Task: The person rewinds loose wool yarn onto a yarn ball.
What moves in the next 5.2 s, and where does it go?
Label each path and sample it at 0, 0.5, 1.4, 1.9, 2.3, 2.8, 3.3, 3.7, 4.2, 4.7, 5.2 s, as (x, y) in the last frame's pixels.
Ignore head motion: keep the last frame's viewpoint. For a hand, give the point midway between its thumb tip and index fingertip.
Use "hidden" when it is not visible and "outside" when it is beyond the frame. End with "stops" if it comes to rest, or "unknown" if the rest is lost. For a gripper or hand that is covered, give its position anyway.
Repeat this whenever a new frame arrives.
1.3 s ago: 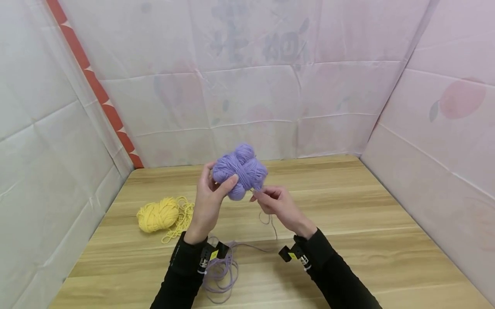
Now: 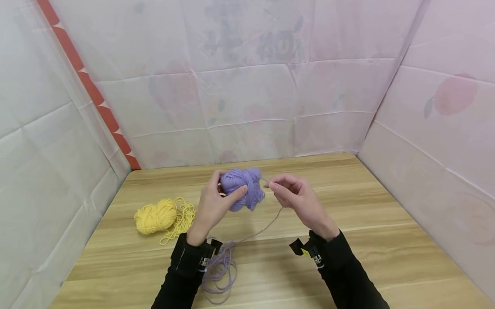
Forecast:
purple yarn ball: (242, 188) (230, 176) (252, 196) (256, 210) (247, 199) (234, 179) (229, 173) (237, 177) (252, 199) (253, 212) (244, 197)
left hand: (247, 183) (230, 172) (252, 190) (261, 209) (255, 198) (236, 176) (227, 174) (234, 178) (252, 195) (260, 210) (251, 194)
right hand: (278, 189) (264, 204) (274, 206) (275, 191) (276, 186) (269, 198) (262, 206) (260, 207) (278, 206) (278, 195) (276, 189)

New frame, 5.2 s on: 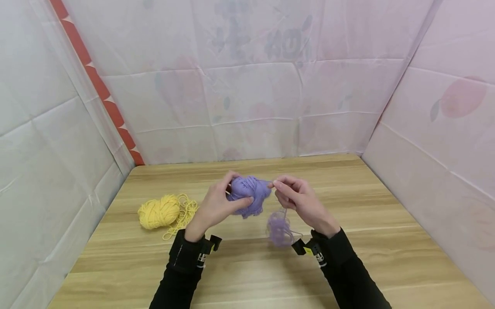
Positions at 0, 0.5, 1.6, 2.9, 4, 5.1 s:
purple yarn ball: (249, 195) (239, 178) (247, 178) (249, 192) (240, 171) (258, 208)
left hand: (256, 192) (242, 175) (244, 174) (257, 187) (237, 172) (266, 204)
right hand: (281, 188) (273, 198) (269, 205) (278, 193) (262, 208) (283, 188)

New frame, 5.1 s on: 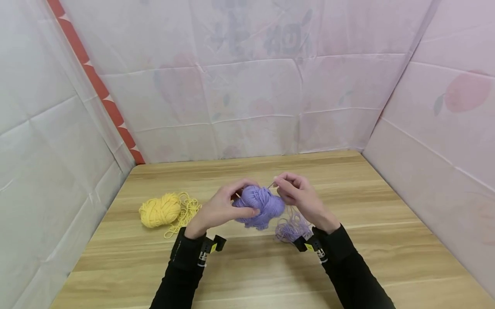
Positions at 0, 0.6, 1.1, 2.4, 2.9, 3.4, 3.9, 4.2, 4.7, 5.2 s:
purple yarn ball: (259, 206) (250, 191) (242, 176) (260, 200) (259, 207) (249, 189) (243, 177) (243, 174) (245, 174) (253, 187)
left hand: (267, 203) (257, 186) (243, 172) (261, 193) (266, 202) (255, 183) (245, 173) (242, 171) (243, 171) (252, 178)
right hand: (283, 186) (278, 190) (268, 202) (279, 201) (282, 187) (278, 189) (268, 198) (263, 203) (264, 205) (276, 202)

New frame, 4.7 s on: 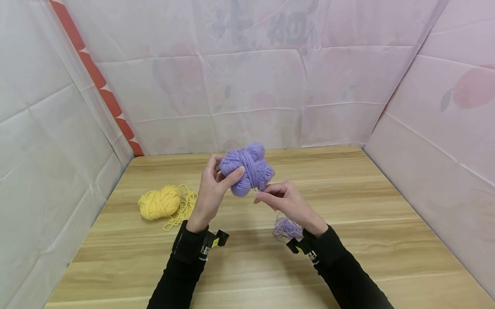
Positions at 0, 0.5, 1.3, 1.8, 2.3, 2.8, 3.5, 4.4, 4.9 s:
purple yarn ball: (247, 169) (255, 182) (262, 198) (261, 198) (257, 191) (253, 179) (248, 167) (257, 185) (262, 198)
left hand: (244, 166) (254, 173) (266, 190) (266, 190) (262, 185) (255, 173) (245, 163) (255, 174) (265, 189)
right hand: (265, 201) (277, 198) (285, 183) (287, 182) (287, 181) (279, 189) (267, 199) (282, 196) (288, 183)

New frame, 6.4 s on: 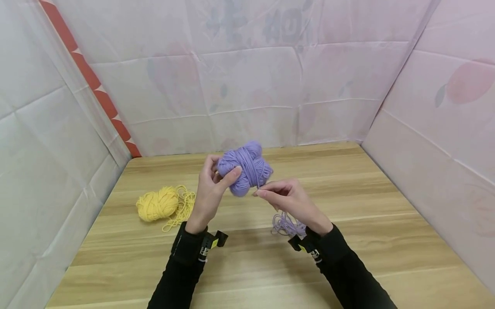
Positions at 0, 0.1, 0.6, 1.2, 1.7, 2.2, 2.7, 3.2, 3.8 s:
purple yarn ball: (245, 168) (245, 168) (247, 170) (254, 194) (259, 206) (252, 187) (246, 173) (248, 173) (259, 194)
left hand: (241, 166) (241, 166) (242, 164) (258, 179) (271, 198) (254, 182) (245, 167) (246, 169) (264, 191)
right hand: (266, 196) (266, 197) (268, 197) (292, 187) (292, 180) (285, 187) (275, 196) (275, 198) (287, 182)

